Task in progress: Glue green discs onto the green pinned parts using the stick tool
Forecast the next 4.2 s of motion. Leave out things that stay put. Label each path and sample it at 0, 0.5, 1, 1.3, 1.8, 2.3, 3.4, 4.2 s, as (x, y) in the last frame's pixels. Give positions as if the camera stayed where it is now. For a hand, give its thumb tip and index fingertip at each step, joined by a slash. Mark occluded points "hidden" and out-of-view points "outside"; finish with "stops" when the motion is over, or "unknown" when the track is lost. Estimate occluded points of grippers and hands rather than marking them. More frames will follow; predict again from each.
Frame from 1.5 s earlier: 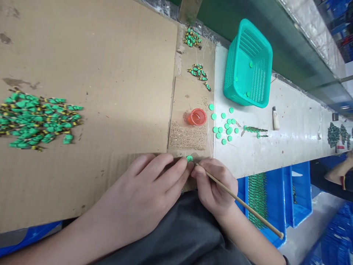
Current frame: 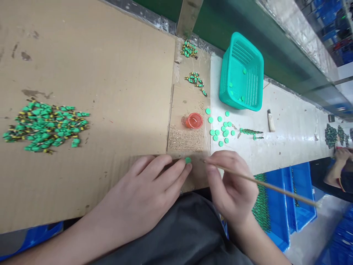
wooden stick tool with needle tip: (256, 182) (248, 134) (231, 119) (224, 119) (258, 143) (235, 184) (249, 168) (236, 172)
right hand: (209, 166)/(205, 161) (232, 134)/(232, 139) (210, 118)/(206, 127) (205, 117)/(200, 127) (220, 134)/(217, 141) (205, 169)/(204, 173) (213, 157)/(213, 159) (207, 165)/(205, 168)

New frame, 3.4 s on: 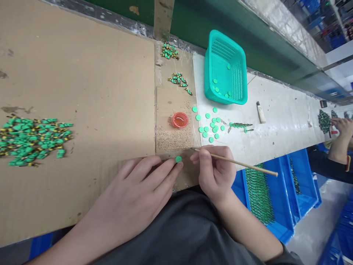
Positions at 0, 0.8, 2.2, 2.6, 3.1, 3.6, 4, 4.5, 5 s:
wooden stick tool with needle tip: (234, 161) (223, 167) (223, 168) (221, 170) (219, 172) (220, 172) (219, 171) (221, 177) (250, 150)
right hand: (200, 155)/(200, 157) (195, 163)/(193, 166) (193, 164)/(192, 166) (190, 166)/(190, 169) (187, 166)/(188, 170) (189, 166)/(188, 170) (190, 166)/(186, 166) (195, 169)/(189, 170) (214, 147)/(213, 148)

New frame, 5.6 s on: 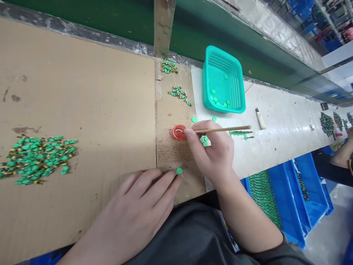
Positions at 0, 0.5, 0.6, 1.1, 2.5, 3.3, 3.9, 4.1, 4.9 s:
wooden stick tool with needle tip: (216, 130) (212, 128) (213, 128) (229, 157) (224, 190) (222, 184) (237, 176) (247, 175) (246, 197)
left hand: (168, 196)/(178, 181) (169, 197)/(179, 181) (169, 198)/(178, 181) (168, 198)/(179, 178) (168, 199)/(179, 182) (170, 197)/(180, 178) (171, 195)/(180, 179) (171, 193)/(182, 179) (52, 184)/(60, 181)
right hand: (188, 129)/(188, 139) (185, 129)/(186, 139) (185, 129)/(186, 139) (194, 151)/(194, 156) (191, 180)/(190, 182) (193, 178)/(186, 175) (211, 171)/(211, 174) (223, 171)/(220, 171) (231, 181)/(216, 178)

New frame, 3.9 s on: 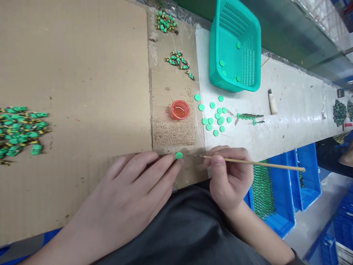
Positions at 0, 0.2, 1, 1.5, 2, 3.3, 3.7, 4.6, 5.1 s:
wooden stick tool with needle tip: (248, 162) (260, 162) (253, 185) (237, 184) (245, 200) (196, 171) (212, 170) (249, 155) (239, 159)
small green and gold pinned figurine: hidden hidden hidden hidden hidden (145, 168) (177, 164) (188, 159) (189, 159)
left hand: (168, 180)/(179, 164) (168, 178)/(181, 164) outside/(16, 161) outside unknown
right hand: (216, 156)/(216, 160) (229, 156)/(226, 157) (239, 168)/(220, 164) (220, 171)/(210, 165) (230, 178)/(210, 175) (189, 165)/(181, 169) (212, 167)/(202, 152) (240, 159)/(232, 161) (218, 165)/(214, 170)

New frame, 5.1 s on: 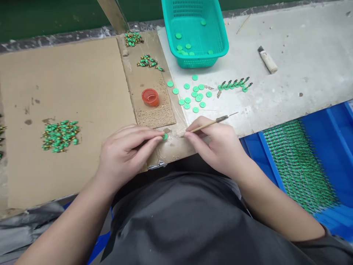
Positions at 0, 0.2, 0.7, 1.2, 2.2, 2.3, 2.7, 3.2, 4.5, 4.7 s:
wooden stick tool with needle tip: (207, 125) (194, 127) (189, 129) (170, 129) (185, 129) (184, 129) (185, 124) (189, 133) (184, 115) (185, 116)
right hand: (185, 134)/(186, 140) (168, 137)/(171, 144) (163, 138)/(171, 146) (158, 137)/(160, 145) (160, 138)/(170, 145) (161, 136)/(169, 145) (161, 134)/(171, 145) (162, 137)/(173, 148) (163, 130)/(169, 139) (162, 131)/(167, 139)

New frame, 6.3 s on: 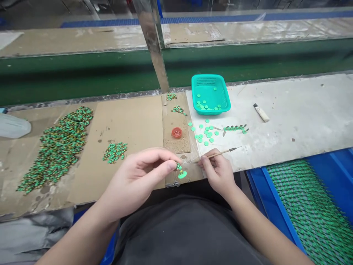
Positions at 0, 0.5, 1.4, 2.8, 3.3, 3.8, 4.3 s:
wooden stick tool with needle tip: (216, 155) (217, 156) (208, 152) (223, 155) (221, 157) (220, 157) (242, 174)
small green disc: (183, 174) (186, 174) (188, 164) (187, 164) (192, 167) (196, 167) (226, 135)
small green and gold pinned figurine: (179, 168) (182, 168) (187, 163) (186, 162) (190, 163) (195, 162) (228, 130)
left hand: (174, 161)/(179, 168) (177, 158)/(180, 169) (185, 164)/(186, 163) (181, 165)/(188, 160) (188, 159)/(186, 165) (192, 158)/(189, 165) (227, 135)/(226, 136)
right hand: (202, 156)/(203, 163) (202, 156)/(202, 164) (191, 162)/(193, 166) (203, 162)/(205, 165) (203, 162)/(203, 166) (203, 162)/(202, 166) (228, 176)/(226, 181)

